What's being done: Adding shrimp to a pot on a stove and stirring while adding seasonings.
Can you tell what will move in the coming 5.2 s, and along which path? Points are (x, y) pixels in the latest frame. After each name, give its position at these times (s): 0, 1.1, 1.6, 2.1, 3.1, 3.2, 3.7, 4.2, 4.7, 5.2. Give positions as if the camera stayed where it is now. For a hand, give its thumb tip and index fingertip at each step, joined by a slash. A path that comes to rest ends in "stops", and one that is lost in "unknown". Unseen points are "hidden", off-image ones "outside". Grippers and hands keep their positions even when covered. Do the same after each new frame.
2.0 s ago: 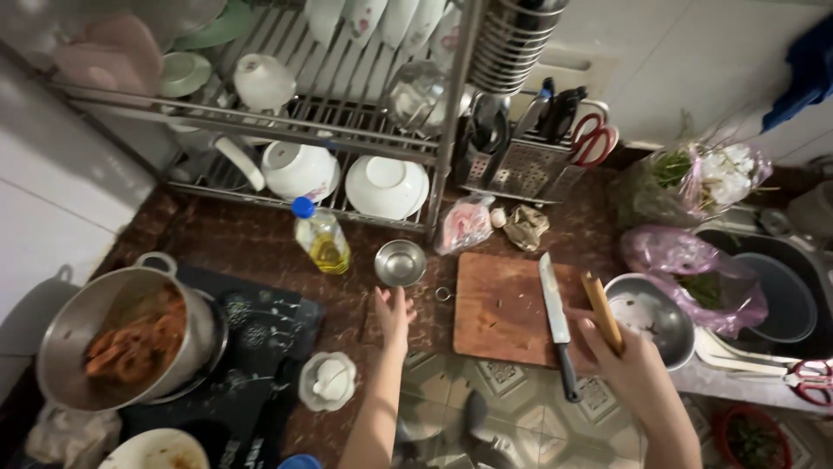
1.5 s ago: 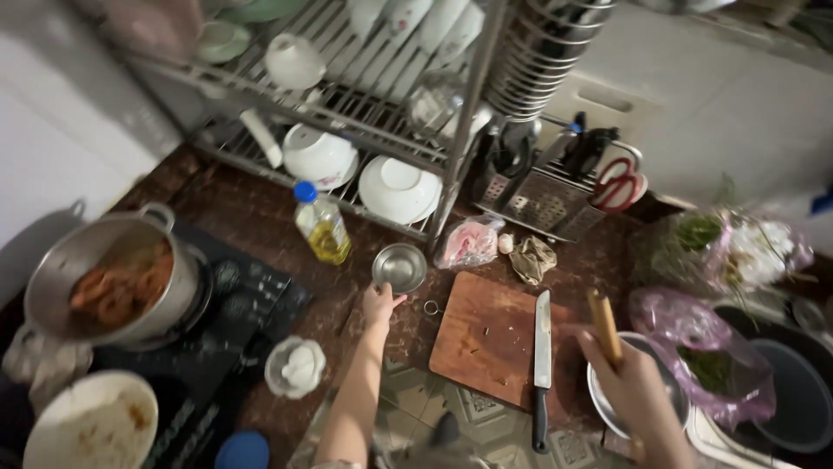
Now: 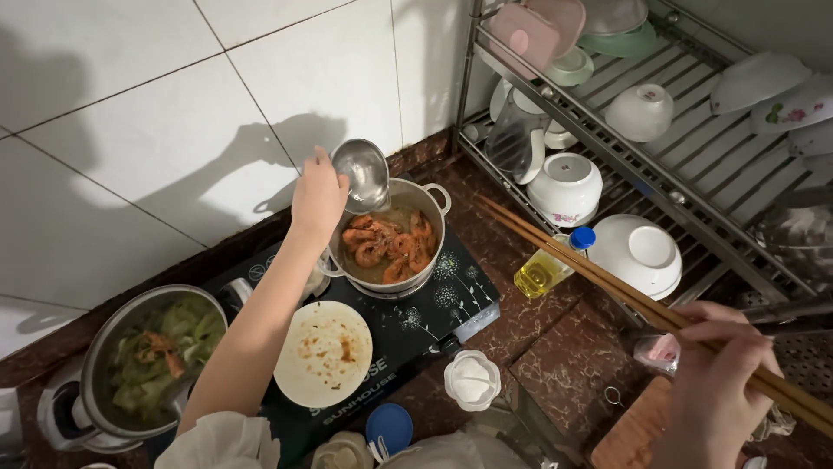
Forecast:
small steel bowl: (361, 175) (604, 372) (599, 383) (590, 370) stops
pair of long wooden chopsticks: (638, 304) (769, 370) (828, 466) (711, 375) (510, 238) (477, 220) (469, 224) (466, 218) (458, 247) (437, 212)
beige cloth: (314, 280) (314, 280) (314, 280) (314, 280) (293, 253) (296, 255) (311, 269) (320, 267) stops
left hand: (340, 174)/(314, 148) (569, 356)/(563, 355) (577, 382)/(565, 362) (478, 382)/(482, 374) (301, 248)/(283, 253) (305, 252)/(280, 253) (317, 258)/(299, 249) (323, 258)/(300, 251) stops
right hand: (763, 345)/(686, 351) outside outside outside/(796, 436) (492, 239)/(488, 233) (467, 225)/(468, 226) (446, 243)/(448, 246) (456, 225)/(463, 237) (451, 260)/(462, 263) (445, 222)/(447, 229)

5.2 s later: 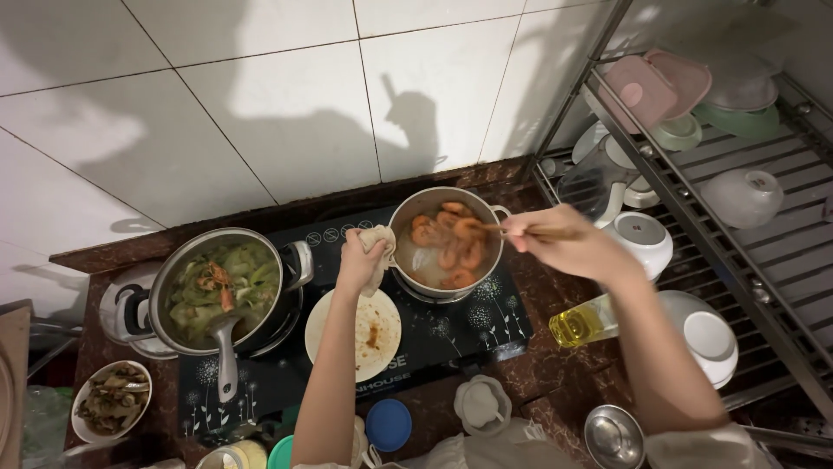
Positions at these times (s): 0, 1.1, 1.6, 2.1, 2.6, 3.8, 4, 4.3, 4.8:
pair of long wooden chopsticks: (518, 231) (544, 234) (520, 267) (524, 242) (511, 236) (533, 279) (535, 276) (541, 257) (538, 275)
right hand: (523, 243)/(523, 250) (529, 241)/(540, 252) (505, 277)/(508, 284) (518, 252)/(525, 261) (507, 242)/(505, 244) (510, 281)/(515, 295) (514, 275)/(524, 287) (520, 265)/(518, 270) (520, 278)/(526, 287)

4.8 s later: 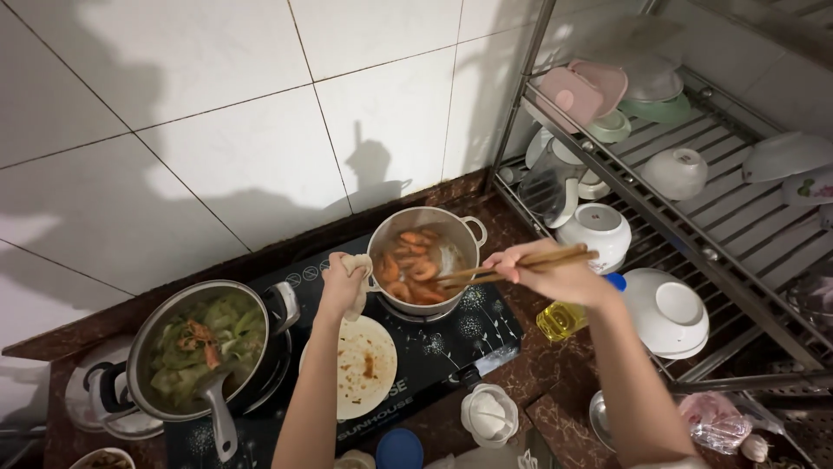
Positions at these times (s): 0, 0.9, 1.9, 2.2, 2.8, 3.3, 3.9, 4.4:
pair of long wooden chopsticks: (517, 266) (495, 269) (504, 258) (482, 268) (487, 272) (500, 274) (506, 266) (512, 259)
right hand: (501, 272)/(508, 279) (488, 274)/(497, 282) (496, 265)/(506, 274) (467, 276)/(479, 284) (480, 276)/(494, 281) (487, 283)/(500, 289) (494, 274)/(504, 281) (506, 268)/(515, 275)

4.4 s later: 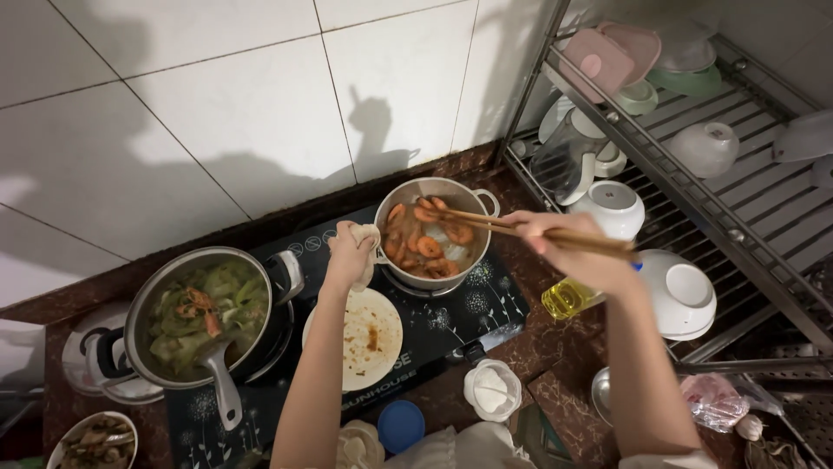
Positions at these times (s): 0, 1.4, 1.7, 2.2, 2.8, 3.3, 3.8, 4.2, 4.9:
pair of long wooden chopsticks: (531, 232) (505, 259) (510, 225) (526, 244) (527, 222) (534, 227) (529, 227) (511, 230) (526, 249)
right hand: (523, 242)/(534, 250) (495, 270)/(509, 275) (504, 236)/(514, 240) (511, 251)/(516, 260) (512, 229)/(519, 237) (514, 234)/(529, 245) (511, 233)/(521, 241) (501, 232)/(499, 238) (510, 259)/(521, 267)

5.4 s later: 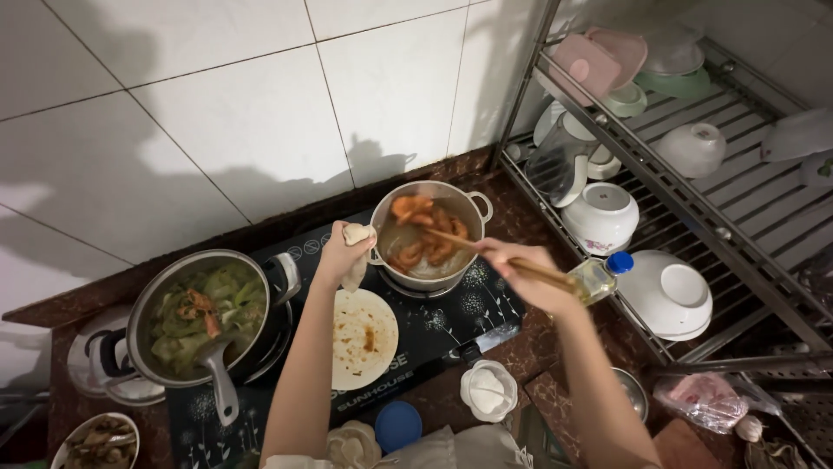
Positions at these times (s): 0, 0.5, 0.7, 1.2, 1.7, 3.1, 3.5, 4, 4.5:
pair of long wooden chopsticks: (501, 258) (495, 250) (523, 242) (496, 233) (496, 226) (513, 247) (501, 250) (500, 222) (492, 223)
right hand: (491, 264)/(494, 274) (488, 253)/(496, 259) (509, 248)/(521, 257) (481, 239)/(493, 252) (480, 234)/(484, 243) (497, 254)/(507, 266) (490, 256)/(507, 268) (482, 225)/(495, 237) (475, 233)/(488, 241)

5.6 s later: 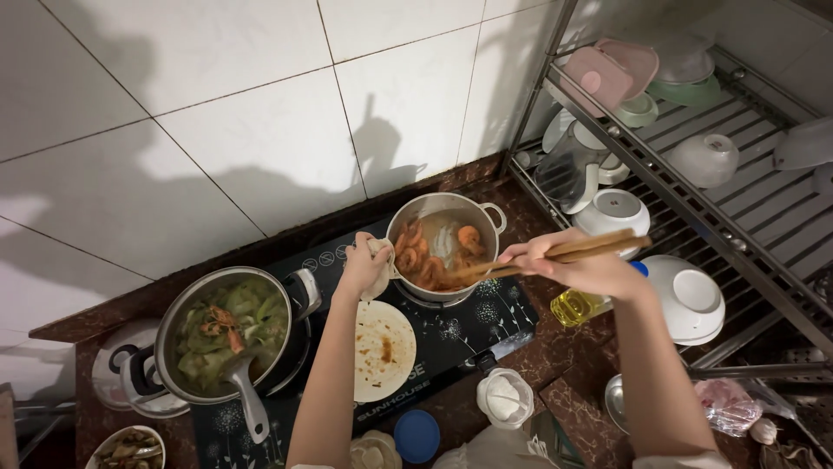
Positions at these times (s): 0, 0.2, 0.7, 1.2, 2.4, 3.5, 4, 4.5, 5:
pair of long wooden chopsticks: (547, 258) (518, 251) (538, 246) (525, 266) (531, 248) (517, 273) (521, 260) (526, 283) (524, 260)
left hand: (390, 249)/(371, 237) (390, 250)/(371, 236) (391, 249)/(372, 236) (391, 248)/(373, 236) (381, 246)/(375, 232) (383, 257)/(370, 244) (368, 250)/(371, 245) (365, 259)/(362, 247) (369, 258)/(362, 252)
right hand: (520, 264)/(532, 274) (505, 258)/(521, 264) (519, 253)/(534, 261) (511, 271)/(523, 283) (520, 250)/(514, 251) (501, 275)/(513, 288) (517, 266)/(518, 275) (515, 290)/(531, 296) (522, 263)/(524, 271)

